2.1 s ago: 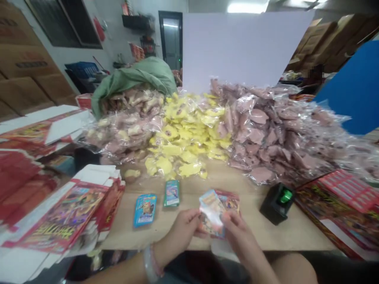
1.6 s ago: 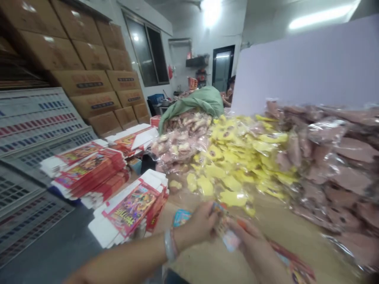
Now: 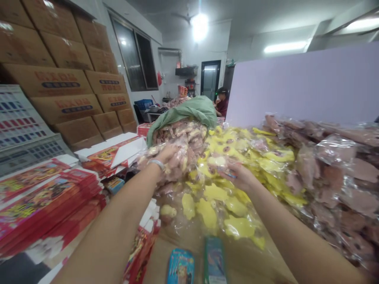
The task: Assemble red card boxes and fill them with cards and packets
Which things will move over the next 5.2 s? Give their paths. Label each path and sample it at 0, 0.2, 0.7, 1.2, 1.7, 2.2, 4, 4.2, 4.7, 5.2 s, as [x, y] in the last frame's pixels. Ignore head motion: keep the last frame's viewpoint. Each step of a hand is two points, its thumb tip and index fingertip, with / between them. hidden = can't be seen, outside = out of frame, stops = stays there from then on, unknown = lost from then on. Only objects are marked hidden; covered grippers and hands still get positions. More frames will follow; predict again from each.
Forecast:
small picture cards: [227, 173] [226, 177] [271, 234] outside hidden hidden hidden hidden hidden hidden
pink and cream toy packet: [218, 164] [214, 166] [259, 188] outside outside hidden hidden hidden hidden hidden
pink and cream toy packet: hidden hidden hidden [160, 125] [288, 262] [276, 266] stops
left hand: [182, 145]/[182, 146] [177, 145]/[177, 147] [249, 171]/[243, 173] [167, 131]/[166, 117] outside outside unknown
right hand: [227, 165]/[224, 161] [222, 167]/[220, 164] [256, 185]/[254, 175] unknown

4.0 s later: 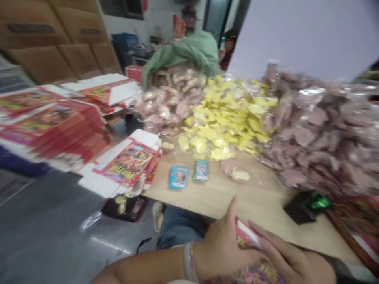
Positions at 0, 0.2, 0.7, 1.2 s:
red printed card box: [255, 259] [266, 265] [263, 272] outside
left hand: [265, 262]/[232, 198] [270, 279]/[238, 203] [269, 275]/[249, 210] outside/[261, 216]
right hand: [262, 245]/[254, 229] [267, 244]/[253, 231] [277, 261]/[257, 233] [279, 256]/[259, 250]

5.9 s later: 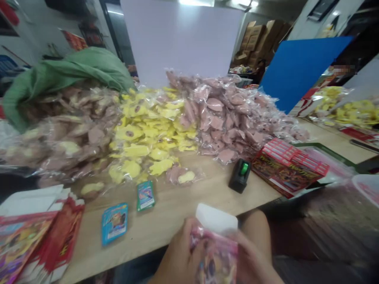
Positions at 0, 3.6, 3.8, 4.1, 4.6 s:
red printed card box: [214, 256] [185, 220] [185, 220] [185, 220] [208, 213]
small picture cards: hidden [139, 197] [146, 200] [158, 206] [190, 177]
left hand: [203, 242]/[203, 237] [111, 231]/[114, 232] [111, 230]/[116, 231] [127, 212]/[136, 207] [197, 227]/[219, 221]
right hand: [230, 232]/[211, 224] [147, 199]/[141, 201] [154, 198]/[150, 200] [164, 200]/[166, 203] [197, 167]/[199, 171]

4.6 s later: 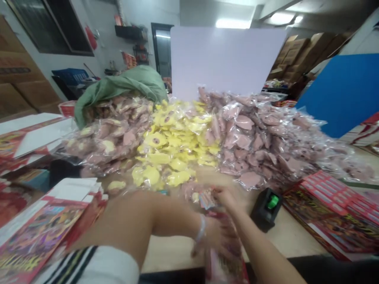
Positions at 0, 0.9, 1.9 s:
red printed card box: [225, 248] [210, 235] outside
left hand: [209, 261]/[238, 264] [220, 255]/[226, 212] unknown

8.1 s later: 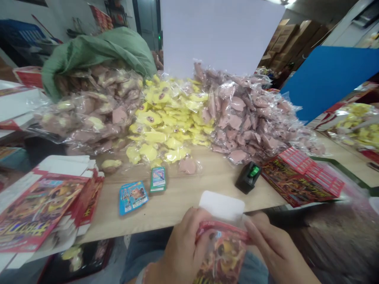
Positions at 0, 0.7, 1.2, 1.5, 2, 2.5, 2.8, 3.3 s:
red printed card box: [220, 252] [221, 263] [212, 273] outside [234, 185] [232, 179] [244, 192] [212, 194]
left hand: [207, 229]/[211, 218] [209, 230]/[202, 207] [204, 244]/[197, 206] [199, 254]/[192, 210] [223, 190]/[232, 179] [224, 186]/[228, 179] [227, 198]/[232, 191] [172, 201]/[171, 183]
right hand: [243, 227]/[236, 233] [235, 238]/[218, 226] [217, 239]/[208, 230] [213, 247]/[198, 237] [257, 179]/[259, 181] [244, 190]/[240, 197] [233, 192]/[235, 206] [217, 187]/[221, 183]

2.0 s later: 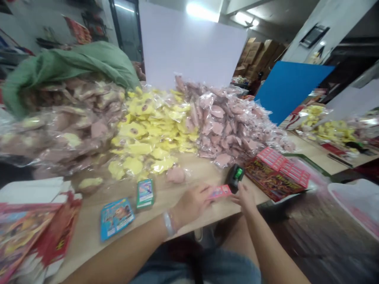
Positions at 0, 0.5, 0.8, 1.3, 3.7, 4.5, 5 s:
red printed card box: [214, 193] [212, 191] [223, 199] [199, 202] [208, 198] [174, 213] [168, 195]
small picture cards: hidden hidden hidden hidden [159, 210] [217, 189] [182, 180]
left hand: [208, 199]/[215, 187] [209, 194]/[213, 186] [212, 206]/[217, 198] [158, 217]/[157, 197] [149, 212]/[155, 211] [187, 203]/[191, 193] [180, 181]/[181, 178]
right hand: [240, 183]/[242, 183] [228, 195]/[225, 203] [218, 198]/[221, 212] [204, 195]/[209, 190] [164, 202]/[163, 199] [221, 186]/[218, 185] [189, 170]/[189, 173]

